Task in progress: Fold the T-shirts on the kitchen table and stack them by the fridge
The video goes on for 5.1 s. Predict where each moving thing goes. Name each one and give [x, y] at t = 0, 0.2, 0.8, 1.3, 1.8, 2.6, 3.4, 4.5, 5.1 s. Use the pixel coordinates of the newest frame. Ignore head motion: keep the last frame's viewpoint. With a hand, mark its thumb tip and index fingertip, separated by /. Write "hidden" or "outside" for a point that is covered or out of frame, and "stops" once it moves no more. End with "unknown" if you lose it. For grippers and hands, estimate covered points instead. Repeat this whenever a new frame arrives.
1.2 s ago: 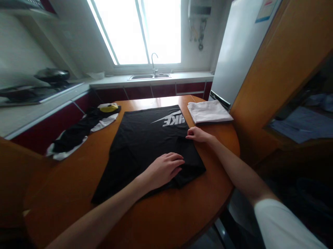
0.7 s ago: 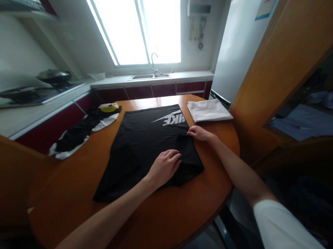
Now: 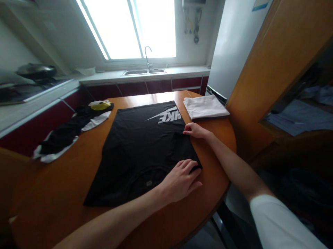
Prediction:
left hand: [203, 184]/[202, 172] [202, 183]/[202, 172] [198, 175]/[196, 163] [128, 137]/[132, 135] [118, 145]/[120, 143] [112, 142]/[116, 140] [112, 142]/[117, 141] [117, 145]/[122, 142] [115, 143]/[119, 141]
right hand: [183, 133]/[185, 133] [183, 133]/[185, 133] [182, 132]/[185, 133] [170, 140]/[172, 130] [168, 142]/[173, 130] [182, 132]/[176, 128] [166, 143]/[171, 130] [182, 128]/[182, 122] [187, 127]/[183, 122]

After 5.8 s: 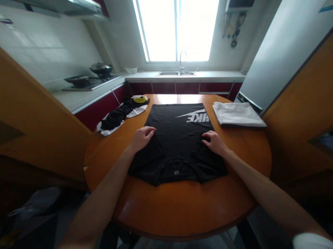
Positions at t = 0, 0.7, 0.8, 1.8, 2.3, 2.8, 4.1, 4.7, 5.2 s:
left hand: [155, 131]/[157, 130] [155, 131]/[157, 130] [154, 131]/[156, 130] [149, 182]/[155, 178] [133, 175]/[157, 168] [134, 175]/[143, 173] [141, 148]/[142, 146] [145, 138]/[144, 137] [145, 137]/[145, 136]
right hand: [203, 140]/[202, 137] [205, 135]/[204, 138] [205, 135]/[204, 137] [211, 170]/[209, 172] [217, 174]/[207, 171] [223, 173]/[217, 172] [210, 140]/[209, 140] [207, 132]/[206, 132] [205, 130]/[205, 130]

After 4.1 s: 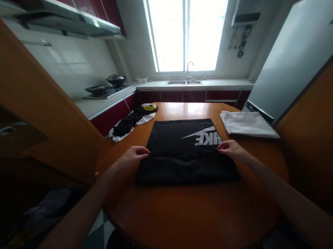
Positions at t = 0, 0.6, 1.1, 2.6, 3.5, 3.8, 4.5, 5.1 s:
left hand: [150, 155]/[150, 153] [153, 146]/[152, 145] [153, 144]/[153, 143] [164, 161]/[166, 149] [189, 158]/[189, 148] unknown
right hand: [218, 151]/[218, 151] [215, 142]/[214, 142] [213, 139]/[213, 139] [209, 154]/[210, 144] [191, 153]/[192, 143] [202, 145]/[206, 137] [203, 145]/[205, 137] [202, 147]/[208, 140]

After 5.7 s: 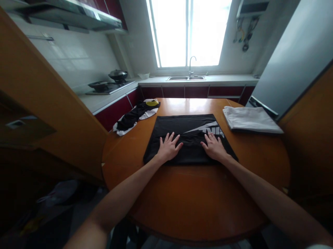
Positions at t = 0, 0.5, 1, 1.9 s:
left hand: [183, 144]/[180, 136] [176, 139]/[173, 133] unknown

